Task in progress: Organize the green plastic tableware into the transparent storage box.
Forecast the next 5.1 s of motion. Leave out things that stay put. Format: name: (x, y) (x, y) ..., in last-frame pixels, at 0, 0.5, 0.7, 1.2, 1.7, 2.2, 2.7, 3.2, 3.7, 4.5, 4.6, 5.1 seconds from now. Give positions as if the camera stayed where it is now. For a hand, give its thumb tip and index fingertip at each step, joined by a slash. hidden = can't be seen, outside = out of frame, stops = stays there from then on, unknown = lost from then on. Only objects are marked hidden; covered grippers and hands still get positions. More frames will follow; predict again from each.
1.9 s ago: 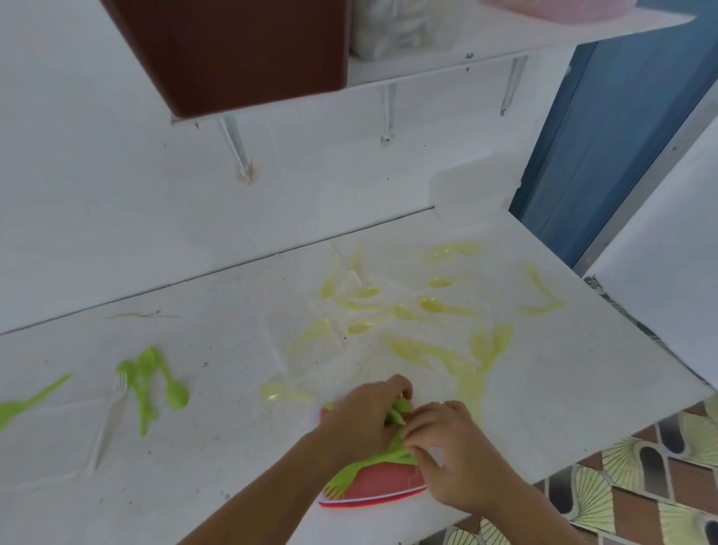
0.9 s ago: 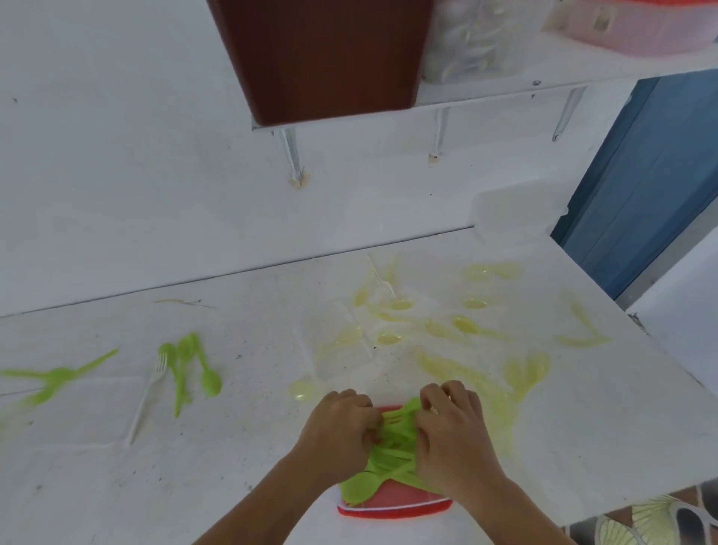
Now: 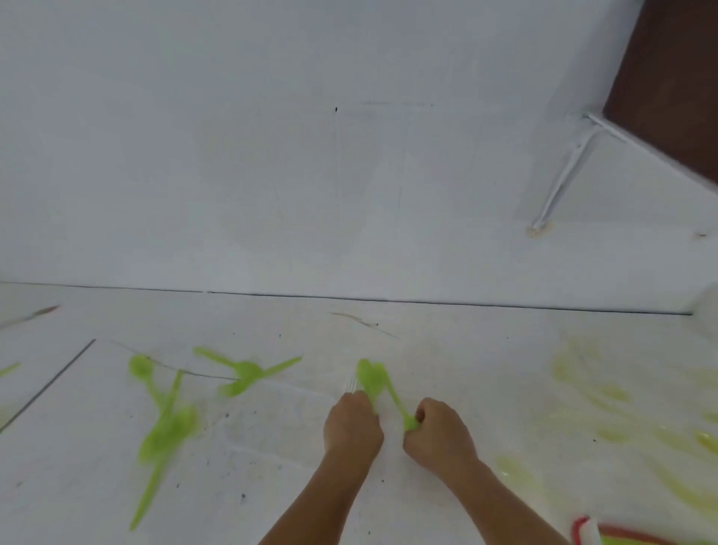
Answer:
stack of green plastic spoons: (368, 382) (379, 385) (376, 387) (279, 425) (94, 437) (61, 433) (65, 437) (23, 447) outside outside outside outside
green plastic spoon: (398, 402) (432, 388) (437, 406) (290, 431) (115, 449) hidden hidden hidden hidden hidden hidden hidden
green plastic spoon: (149, 382) (149, 382) (149, 382) (149, 382) (149, 382) (149, 382) (149, 382) (149, 382) (107, 367) hidden hidden hidden
left hand: (374, 412)/(362, 406) (368, 416)/(371, 401) (361, 417)/(364, 417) (279, 449)/(295, 442) (101, 439)/(112, 456) (80, 456)/(72, 459) (70, 476)/(107, 444) (62, 467)/(62, 478) outside/(0, 455) outside outside outside
right hand: (417, 436)/(418, 428) (442, 427)/(436, 400) (437, 378)/(438, 381) (303, 391)/(305, 389) (172, 418)/(170, 420) (126, 434)/(129, 424) (120, 432)/(123, 430) (88, 421)/(84, 420) (110, 377)/(111, 379) outside outside outside

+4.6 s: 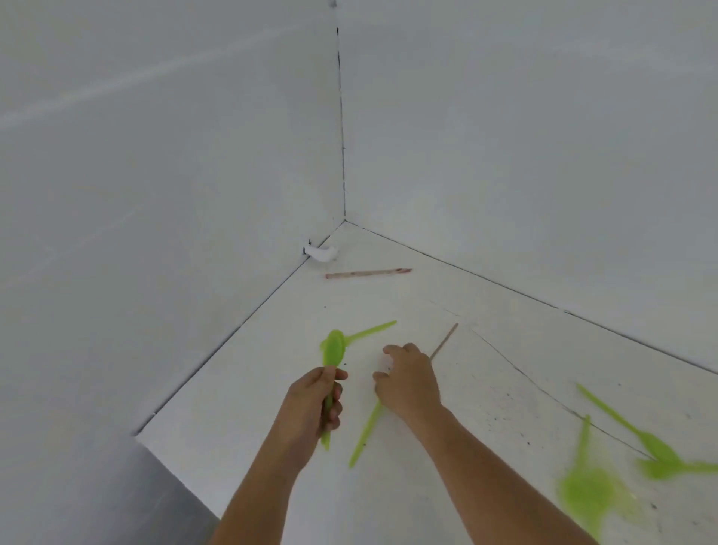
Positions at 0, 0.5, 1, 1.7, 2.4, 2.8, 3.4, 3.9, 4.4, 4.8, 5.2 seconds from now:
stack of green plastic spoons: (332, 376) (324, 333) (312, 354) (296, 348) (462, 386) (507, 405) (533, 438) (533, 452) (528, 432) (547, 425) (630, 432)
green plastic spoon: (355, 336) (355, 336) (342, 339) (341, 329) hidden hidden hidden hidden hidden hidden hidden
green plastic spoon: (595, 515) (595, 515) (595, 515) (595, 515) (595, 515) (597, 538) (562, 507) (548, 441) hidden hidden hidden
green plastic spoon: (580, 466) (580, 466) (580, 466) (580, 466) (580, 466) (580, 466) (580, 466) (580, 466) (579, 477) (610, 440) (683, 423)
left hand: (330, 374)/(346, 383) (328, 331)/(333, 341) (313, 337)/(327, 356) (298, 348)/(302, 362) (468, 386)/(465, 398) (515, 406)/(512, 418) (546, 440)/(541, 456) (545, 426)/(547, 475) (532, 426)/(530, 449) (561, 423)/(565, 440) (645, 420)/(658, 446)
right hand: (383, 375)/(382, 359) (390, 366)/(373, 364) (349, 318)/(336, 316) (343, 330)/(337, 325) (603, 469)/(597, 445) (606, 495)/(593, 472) (618, 466)/(608, 464) (590, 428)/(572, 425) (606, 507)/(560, 477) (609, 451)/(608, 461) (680, 436)/(669, 435)

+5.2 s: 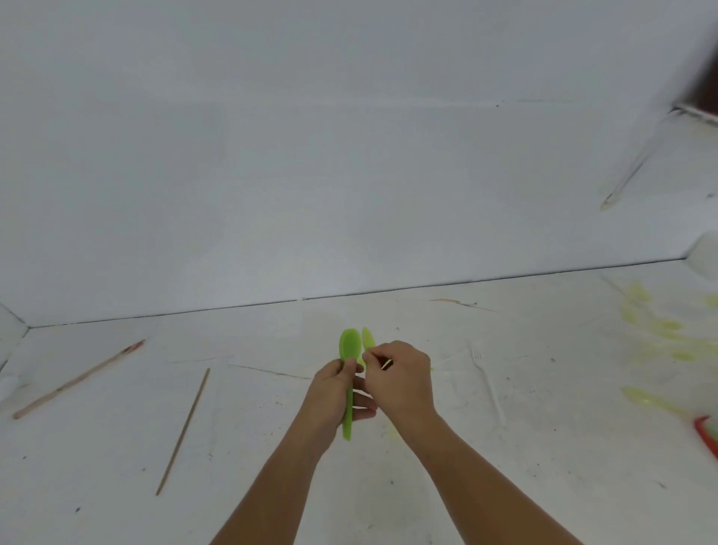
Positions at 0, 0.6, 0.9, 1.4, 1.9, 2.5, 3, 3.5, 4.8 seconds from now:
stack of green plastic spoons: (349, 376) (387, 378) (356, 379) (350, 365) (377, 356) (479, 366) (644, 378) outside outside
green plastic spoon: (411, 364) (411, 364) (388, 363) (382, 369) (437, 362) (485, 353) hidden hidden hidden
left hand: (351, 362)/(368, 373) (386, 365)/(409, 364) (354, 375)/(368, 378) (358, 354)/(363, 361) (385, 350)/(390, 355) (481, 358)/(494, 366) (647, 369)/(657, 383) outside outside
right hand: (370, 359)/(364, 363) (393, 372)/(378, 366) (403, 349)/(395, 338) (390, 367)/(387, 358) (445, 368)/(445, 359) (498, 353)/(492, 351) (654, 347)/(668, 344) outside outside

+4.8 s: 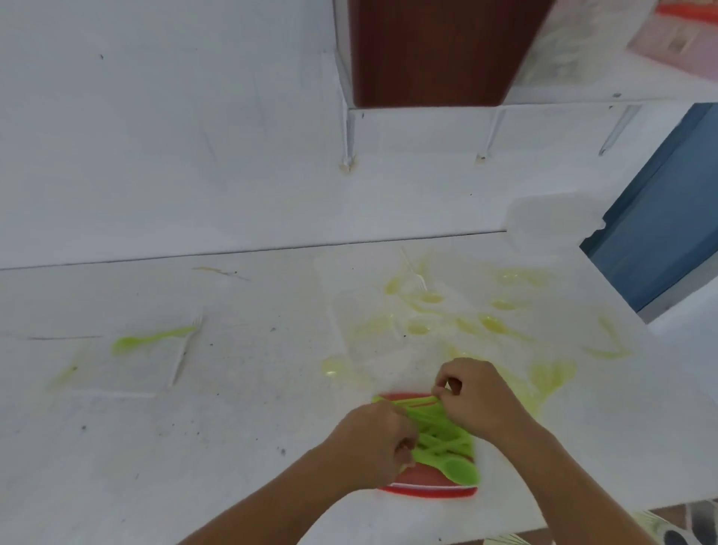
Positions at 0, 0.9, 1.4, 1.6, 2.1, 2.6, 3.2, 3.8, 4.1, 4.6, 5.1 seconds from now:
green plastic spoon: (149, 338) (178, 348) (200, 336) (227, 307) (344, 332) (446, 455) (396, 434) hidden hidden hidden hidden
white plastic fork: (415, 267) (415, 267) (415, 267) (415, 267) (415, 267) (415, 267) (415, 267) (415, 267) (415, 267) (401, 266) (438, 287)
translucent yellow plastic spoon: (65, 376) (51, 348) (43, 333) (72, 341) (146, 333) (360, 388) (366, 375) (367, 320) (371, 311) (375, 320) (358, 328)
left hand: (409, 451)/(405, 450) (78, 370)/(69, 350) (68, 362)/(69, 341) (62, 345)/(66, 341) (154, 334)/(160, 331) (345, 389)/(359, 388) (347, 381)/(365, 383) (350, 330)/(363, 331) (350, 316)/(365, 317) (355, 331)/(369, 329) (331, 346)/(353, 345)
right hand: (435, 392)/(441, 398) (158, 337)/(152, 327) (172, 328)/(159, 331) (189, 313)/(178, 314) (314, 351)/(301, 334) (471, 456)/(452, 456) (436, 439)/(418, 436) (438, 359)/(427, 361) (440, 291)/(435, 284) (420, 286)/(410, 269) (449, 290)/(437, 281)

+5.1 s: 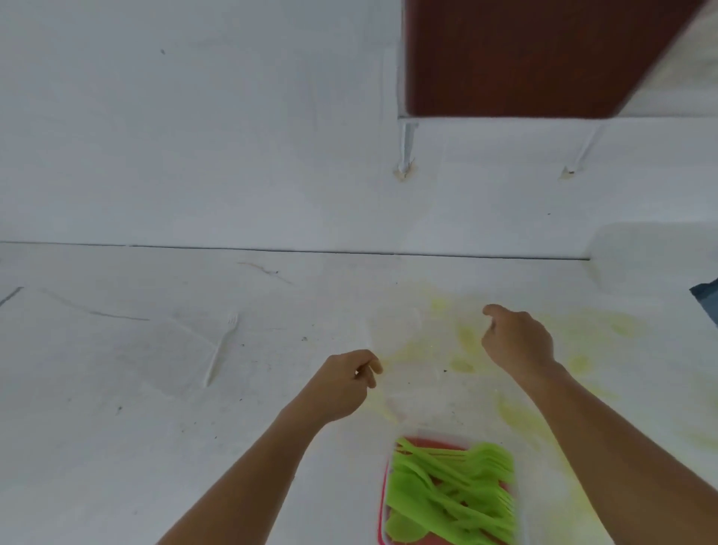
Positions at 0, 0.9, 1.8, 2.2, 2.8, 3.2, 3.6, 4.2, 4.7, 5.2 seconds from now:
white plastic fork: (221, 348) (224, 352) (187, 344) (199, 325) (199, 369) (224, 343) (181, 306) (86, 315) (58, 285) (115, 277)
white plastic fork: (489, 320) (229, 356) (194, 355) (215, 328) (213, 371) (239, 345) (203, 307) (110, 316) (84, 289) (138, 282)
translucent yellow plastic spoon: (387, 360) (149, 334) (143, 339) (141, 342) (141, 342) (157, 338) (30, 314) outside outside outside
thin wooden chopstick: (10, 297) (10, 297) (10, 297) (10, 297) (10, 297) (10, 297) (10, 297) (10, 297) outside outside
left hand: (355, 374)/(378, 377) (151, 336)/(156, 330) (156, 320)/(167, 313) (188, 337)/(189, 349) (189, 359)/(203, 367) (147, 344)/(146, 342) (29, 327)/(33, 321) outside outside outside
right hand: (502, 328)/(489, 314) (229, 318)/(228, 323) (198, 308)/(196, 306) (204, 321)/(203, 321) (209, 349)/(205, 344) (231, 349)/(221, 352) (181, 310)/(179, 308) (86, 317)/(87, 316) (54, 285)/(56, 283) (113, 277)/(113, 274)

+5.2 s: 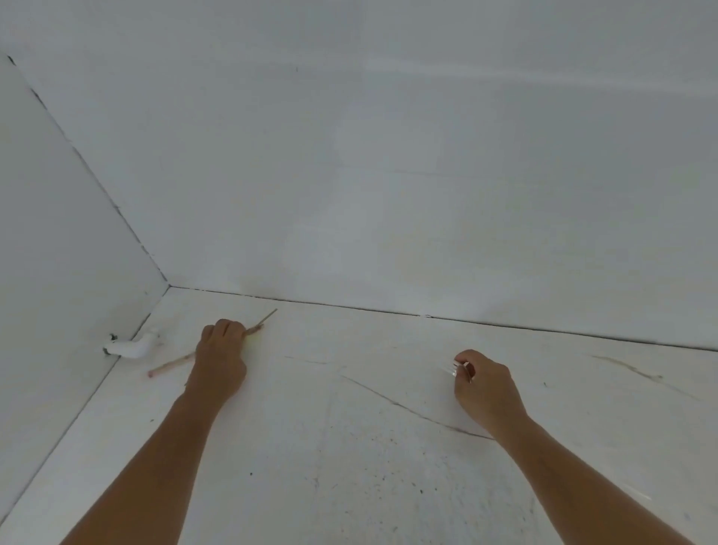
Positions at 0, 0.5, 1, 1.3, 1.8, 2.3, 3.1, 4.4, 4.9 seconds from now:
white plastic fork: (458, 367) (499, 392) (495, 394) (481, 388) (277, 379) (450, 427) outside hidden hidden
white plastic fork: (458, 367) (499, 392) (495, 394) (481, 388) (277, 379) (450, 427) outside hidden hidden
translucent yellow plastic spoon: (269, 366) (247, 334) (218, 288) (227, 301) (203, 324) (331, 367) outside outside outside
thin wooden chopstick: (256, 326) (262, 329) (218, 271) (240, 305) (212, 316) (337, 358) outside outside outside
red-tipped wooden chopstick: (200, 353) (219, 354) (255, 412) (255, 412) (237, 387) (461, 419) outside outside outside
left hand: (220, 365)/(238, 345) (219, 359)/(231, 346) (204, 304)/(208, 295) (223, 322)/(223, 322) (197, 348)/(214, 337) (327, 390)/(344, 375) outside unknown
right hand: (464, 371)/(456, 364) (507, 395)/(498, 388) (507, 402)/(498, 395) (491, 394)/(482, 387) (273, 393)/(284, 390) (461, 443)/(471, 445) outside outside unknown

